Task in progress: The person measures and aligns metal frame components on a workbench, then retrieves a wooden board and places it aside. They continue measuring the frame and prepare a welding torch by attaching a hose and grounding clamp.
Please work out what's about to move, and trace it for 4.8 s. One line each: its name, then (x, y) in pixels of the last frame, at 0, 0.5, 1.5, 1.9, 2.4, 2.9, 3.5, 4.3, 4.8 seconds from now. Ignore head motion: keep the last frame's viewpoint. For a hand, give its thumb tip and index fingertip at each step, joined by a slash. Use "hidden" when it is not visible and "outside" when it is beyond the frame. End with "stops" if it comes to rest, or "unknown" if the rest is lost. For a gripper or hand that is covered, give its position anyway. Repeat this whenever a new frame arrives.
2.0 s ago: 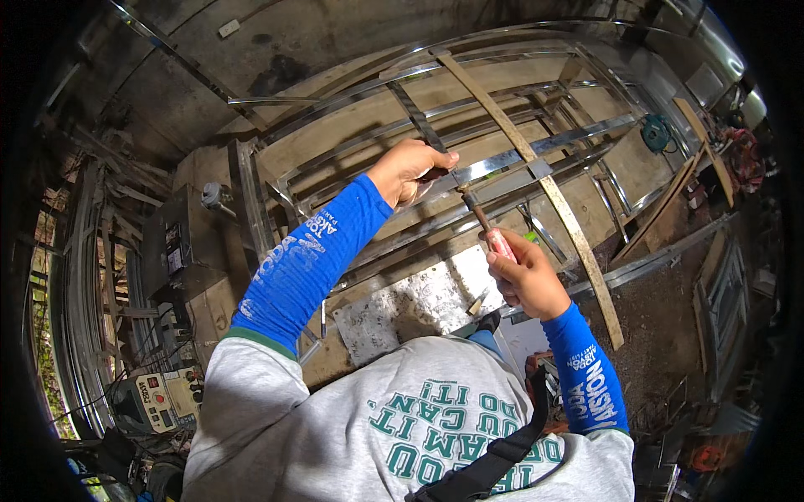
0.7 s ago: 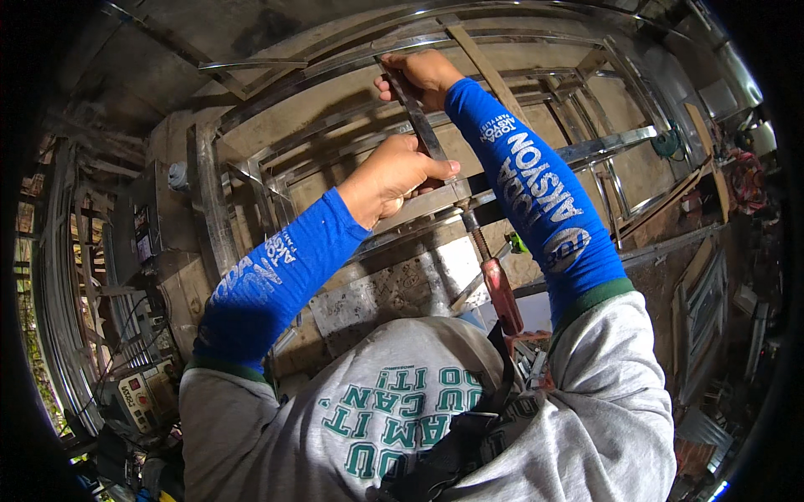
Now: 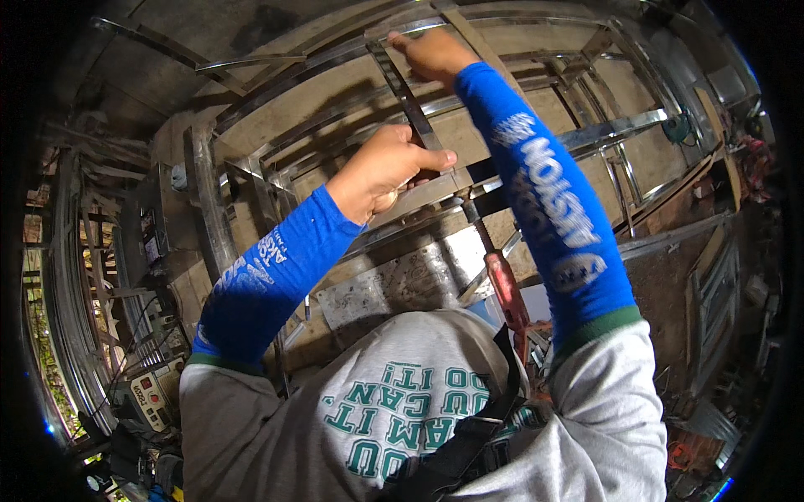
long bar clamp with red handle: (500, 276) (500, 276) (555, 175) stops
short steel tube: (472, 286) (472, 286) (472, 286) (472, 286) (472, 286) (472, 286) (489, 270) (601, 56) (555, 56)
left hand: (451, 157)/(443, 149) (454, 154)/(447, 152) (453, 155)/(448, 150) (457, 150)/(451, 146) (451, 150)/(446, 145) (441, 153)/(437, 163) (415, 160)/(407, 180) (396, 161)/(380, 175) (372, 141)/(367, 161)
right hand: (382, 36)/(402, 58) (494, 301)/(528, 269) (486, 292)/(499, 286) (490, 269)/(508, 265) (478, 284)/(493, 278) (521, 264)/(525, 263) (476, 286)/(479, 281) (590, 45)/(582, 52) (538, 49)/(542, 62)

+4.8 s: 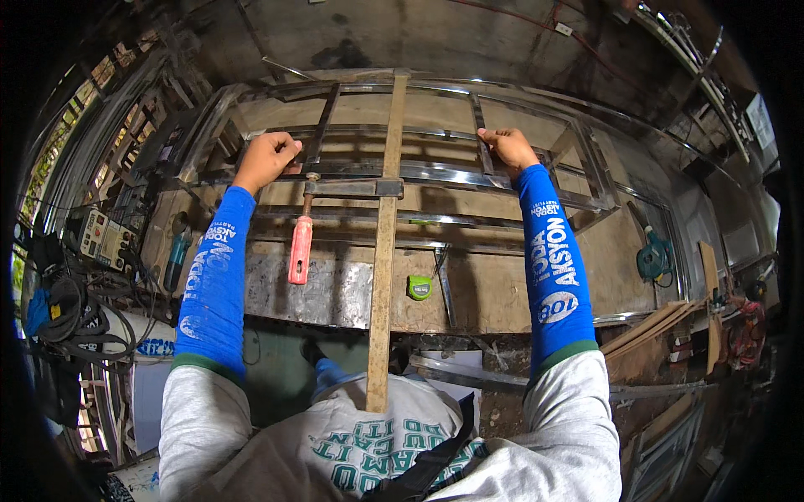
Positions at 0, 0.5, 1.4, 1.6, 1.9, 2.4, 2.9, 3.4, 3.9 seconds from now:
left hand: (300, 142)/(294, 155) (296, 140)/(291, 153) (296, 140)/(292, 153) (297, 141)/(292, 150) (297, 140)/(290, 147) (287, 126)/(291, 137) (279, 126)/(283, 137) stops

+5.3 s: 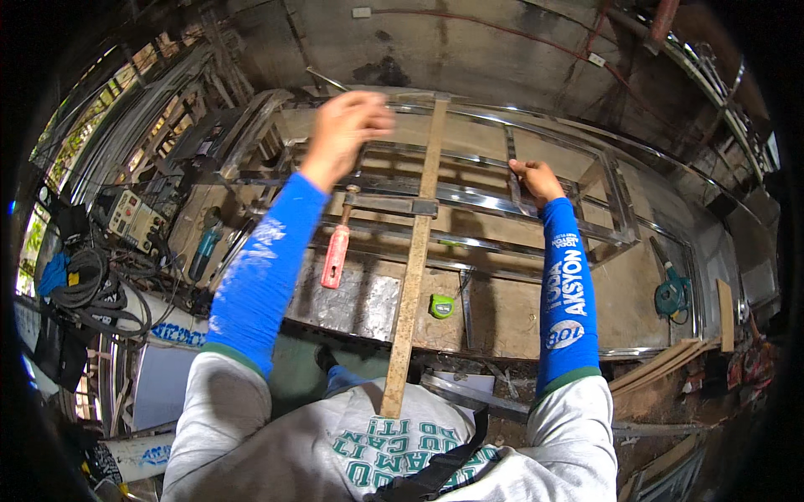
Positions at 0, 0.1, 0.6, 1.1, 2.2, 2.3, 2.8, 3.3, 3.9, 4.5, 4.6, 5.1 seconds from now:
short steel tube: (513, 163) (520, 162) (513, 156) (520, 159) (519, 161) (520, 162) (519, 162) (519, 163) (533, 159) (548, 155) (552, 156) (550, 145)
plywood board: (726, 315) (726, 315) (726, 315) (726, 315) (726, 315) (726, 315) (726, 315) (726, 315) (726, 315) (572, 396) (574, 402) (569, 455)
left hand: (382, 104)/(389, 103) (482, 142)/(470, 133) (517, 199)/(499, 193) (509, 196)/(504, 195) (509, 198)/(503, 195) (508, 198)/(501, 195) (511, 196)/(497, 195) (511, 197)/(502, 194) (506, 190)/(503, 190) (507, 159)/(505, 159) (509, 158)/(506, 160) (518, 144)/(514, 146)
right hand: (511, 161)/(512, 174) (518, 162)/(518, 175) (509, 158)/(511, 172) (506, 156)/(506, 171) (503, 158)/(505, 173) (502, 158)/(504, 173) (503, 156)/(503, 170) (544, 189)/(547, 183) (436, 369)/(440, 359) (574, 395)/(597, 389) (561, 409)/(582, 402) (540, 477)/(556, 490)

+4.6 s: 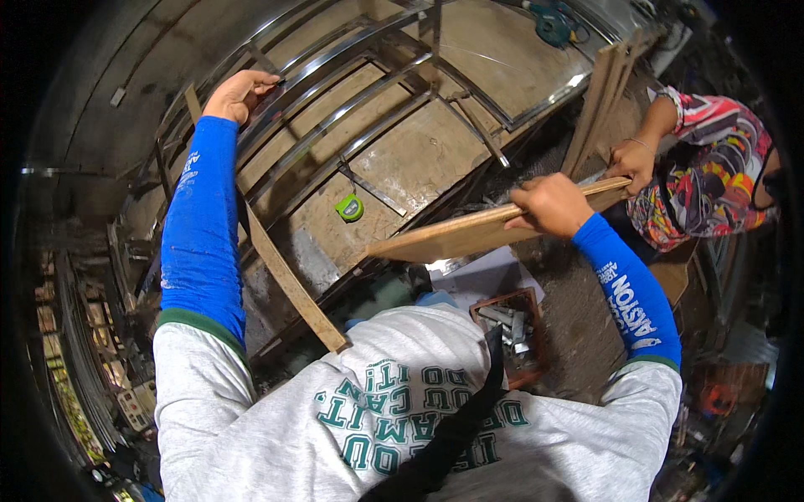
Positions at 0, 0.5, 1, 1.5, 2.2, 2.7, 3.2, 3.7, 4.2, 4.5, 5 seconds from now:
short steel tube: (264, 61) (275, 43) (270, 64) (270, 64) hidden hidden hidden hidden hidden hidden hidden
plywood board: (490, 228) (525, 311) (528, 405) (565, 433) (616, 458) (614, 395) (540, 409) (503, 474) (478, 490) (478, 484) (472, 469)
left hand: (276, 76)/(276, 80) (284, 52)/(280, 58) (282, 31)/(285, 34) (581, 209)/(594, 140) (746, 299)/(715, 276) (754, 196)/(716, 179) (659, 161)/(653, 171) (614, 218)/(609, 232) (576, 247)/(573, 255) (570, 244)/(566, 248) (580, 249)/(573, 253)
right hand: (511, 227)/(529, 205) (538, 307)/(567, 308) (560, 410)/(566, 431) (598, 421)/(593, 440) (620, 440)/(616, 449) (584, 411)/(579, 391) (545, 450)/(544, 428) (476, 489)/(470, 475) outside/(440, 484) (473, 501)/(457, 487) (480, 495)/(460, 481)

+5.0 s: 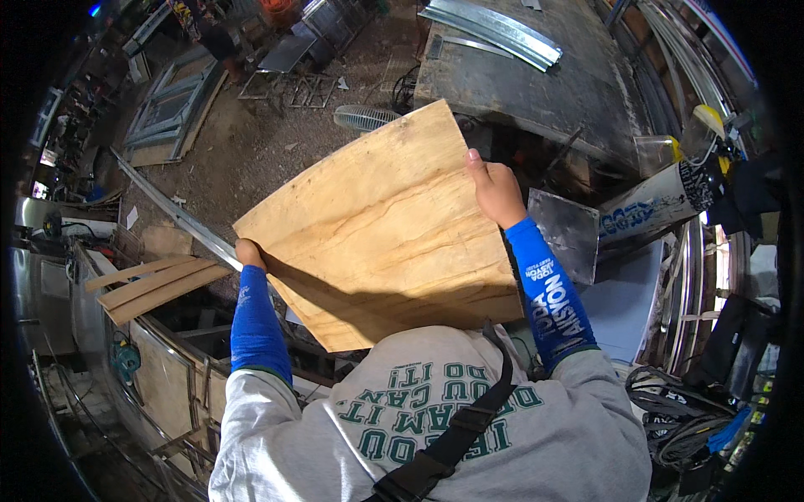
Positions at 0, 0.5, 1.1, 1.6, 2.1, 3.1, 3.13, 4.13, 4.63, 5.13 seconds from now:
plywood board: (389, 238) (386, 237) (388, 236) (391, 237) (392, 235) (410, 127) (407, 117) (487, 99) (423, 168) (390, 189)
left hand: (238, 239)/(248, 237) (238, 230)/(248, 227) (242, 210)/(254, 205) (239, 206)/(250, 203) (240, 202)/(253, 196) (260, 163)/(286, 162) (261, 158)/(281, 158) (323, 106)/(353, 101) (275, 190)/(285, 173) (215, 171)/(239, 149)
right hand: (466, 154)/(476, 185) (491, 144)/(462, 163) (513, 137)/(482, 149) (496, 104)/(487, 130) (498, 97)/(490, 122) (554, 76)/(541, 87) (557, 72)/(543, 81) (626, 104)/(625, 101) (630, 146)/(598, 130) (571, 98)/(529, 84)

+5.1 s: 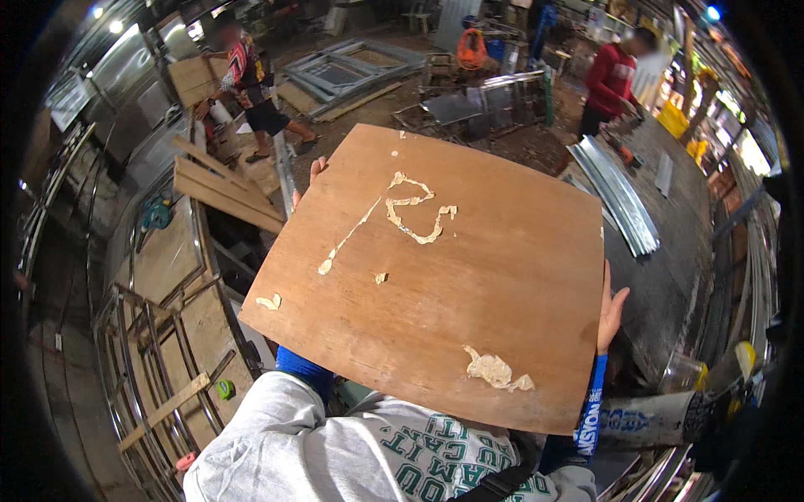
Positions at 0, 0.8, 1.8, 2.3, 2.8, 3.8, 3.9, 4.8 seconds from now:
plywood board: (440, 276) (465, 262) (593, 300) (615, 296) (632, 311) (652, 337) (657, 325) (608, 317)
left hand: (330, 164)/(358, 162) (343, 252)/(359, 256) (521, 212)/(520, 231) (556, 206)/(549, 231) (487, 225)/(501, 240) (540, 208)/(564, 233) (552, 175)/(582, 203) (521, 272)/(533, 285)
right hand: (628, 290)/(602, 260) (613, 301)/(597, 289) (661, 384)/(667, 375) (667, 379)/(672, 369) (669, 444)/(675, 428) (658, 481)/(663, 457) (645, 475)/(654, 446) (582, 476)/(602, 440)

